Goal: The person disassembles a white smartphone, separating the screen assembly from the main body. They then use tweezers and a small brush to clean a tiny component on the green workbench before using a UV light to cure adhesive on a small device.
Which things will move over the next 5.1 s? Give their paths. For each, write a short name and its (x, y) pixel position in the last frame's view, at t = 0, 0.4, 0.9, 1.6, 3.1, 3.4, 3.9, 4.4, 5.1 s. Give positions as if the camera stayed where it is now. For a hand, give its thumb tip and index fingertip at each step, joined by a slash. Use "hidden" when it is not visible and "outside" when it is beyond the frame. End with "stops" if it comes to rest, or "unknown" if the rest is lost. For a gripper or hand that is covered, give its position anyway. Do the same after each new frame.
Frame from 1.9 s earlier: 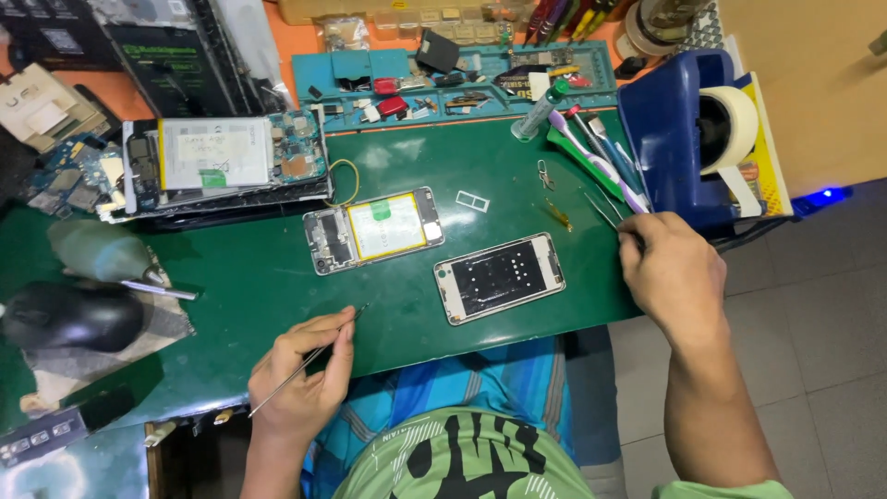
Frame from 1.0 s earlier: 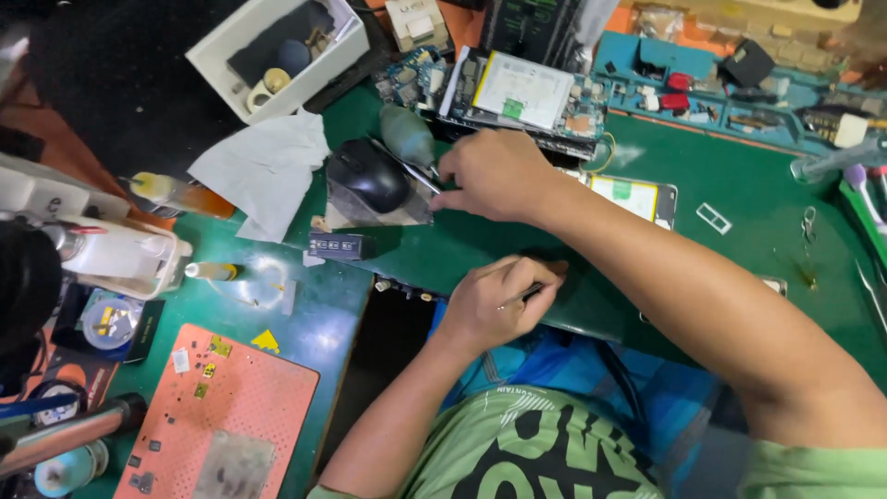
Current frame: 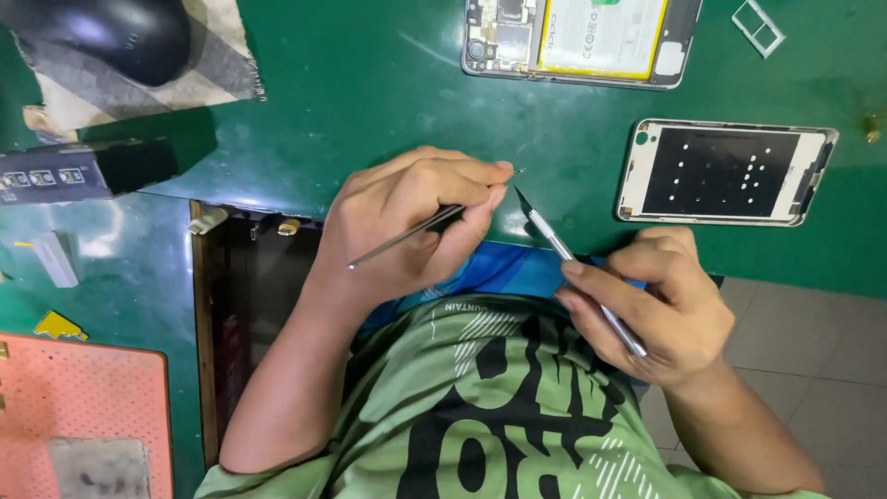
flat steel tweezers: (413, 233) (417, 257) (423, 280) (422, 267) stops
silver craft knife: (581, 273) (601, 298) (551, 263) (544, 260) (550, 260) stops
right hand: (565, 290)/(573, 269) (569, 278)/(581, 273) (532, 249)/(536, 225) (524, 234)/(523, 224) (531, 247)/(527, 221) stops

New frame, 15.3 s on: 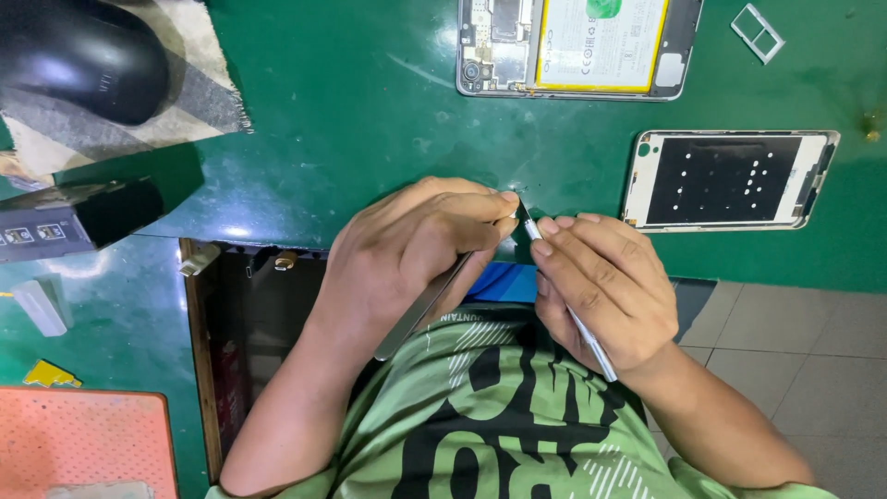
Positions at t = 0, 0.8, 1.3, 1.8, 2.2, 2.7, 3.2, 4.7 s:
flat steel tweezers: (430, 297) (428, 298) (429, 298) (418, 263) (433, 308) (433, 315) (405, 296) (408, 291)
silver craft knife: (565, 288) (566, 286) (574, 289) (564, 287) (571, 289) (699, 309) outside outside
left hand: (498, 223)/(489, 241) (495, 223)/(491, 238) (502, 225)/(484, 239) (507, 224)/(483, 222) (503, 230)/(493, 241) (504, 235)/(497, 244) (513, 254)/(488, 256) (507, 253)/(483, 257)
right hand: (543, 273)/(535, 251) (546, 272)/(538, 248) (554, 275)/(545, 253) (544, 275)/(537, 252) (551, 275)/(540, 253) (678, 303)/(682, 272) (839, 226)/outside outside

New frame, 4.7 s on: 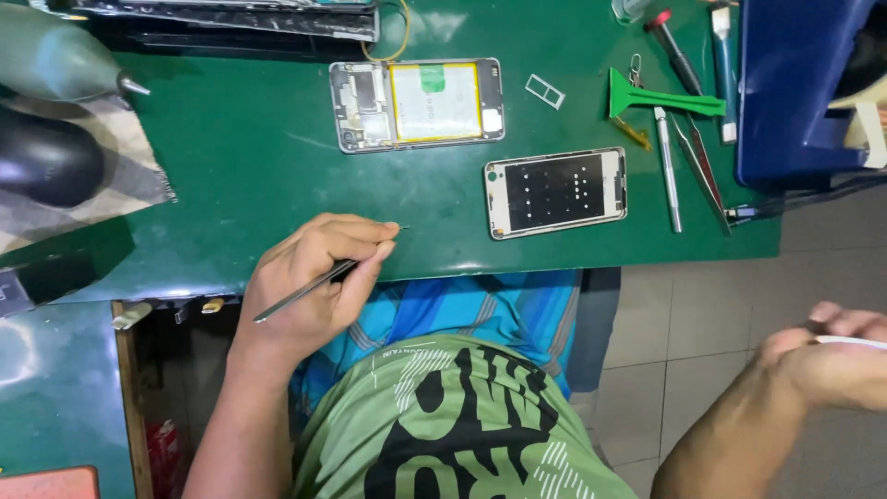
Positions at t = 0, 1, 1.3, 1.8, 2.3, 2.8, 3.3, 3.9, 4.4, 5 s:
flat steel tweezers: (312, 287) (310, 287) (304, 289) (319, 286) (333, 309) (331, 320) (308, 287) (284, 290) (297, 253) (306, 243)
purple and white toothbrush: (852, 341) (624, 329) (640, 394) (461, 271) (486, 262) (522, 268) (711, 242) (708, 170) (701, 155) (705, 156)
left hand: (388, 249)/(367, 253) (384, 253)/(364, 258) (382, 251)/(362, 256) (380, 250)/(364, 253) (376, 249)/(367, 253) (382, 247)/(368, 251) (376, 241)/(357, 241) (372, 242)/(349, 246) (379, 210)/(356, 212) (372, 205)/(357, 205)
right hand: outside/(871, 352) (629, 325)/(609, 333) (665, 412)/(620, 415) (497, 314)/(478, 277) (507, 310)/(493, 271) (539, 309)/(540, 272) (705, 246)/(679, 282) (693, 196)/(712, 174) (681, 184)/(682, 186) (586, 184)/(596, 191)

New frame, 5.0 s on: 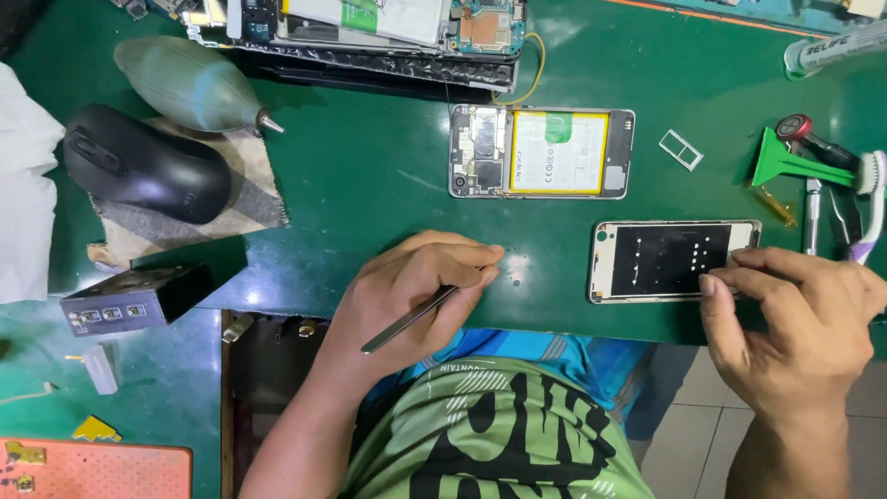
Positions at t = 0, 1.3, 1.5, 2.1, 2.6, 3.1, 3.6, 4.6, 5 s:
flat steel tweezers: (416, 315) (418, 308) (425, 312) (419, 325) (493, 419) (381, 396) (440, 318) (433, 322) (352, 412)
RELIFE syringe with green cap: (843, 46) (843, 46) (843, 46) (871, 27) (577, 404) (846, 132) (768, 86) stops
left hand: (484, 282)/(472, 284) (493, 281)/(478, 281) (500, 283)/(483, 285) (482, 299)/(464, 293) (555, 456)/(482, 417) (415, 391)/(446, 380) (481, 319)/(470, 298) (467, 315)/(469, 305) (396, 390)/(369, 403)
right hand: (710, 268)/(721, 278) (831, 302)/(831, 306) outside outside (621, 435)/(629, 384) outside (860, 121)/outside (749, 313)/(762, 293) (600, 311)/(603, 284)

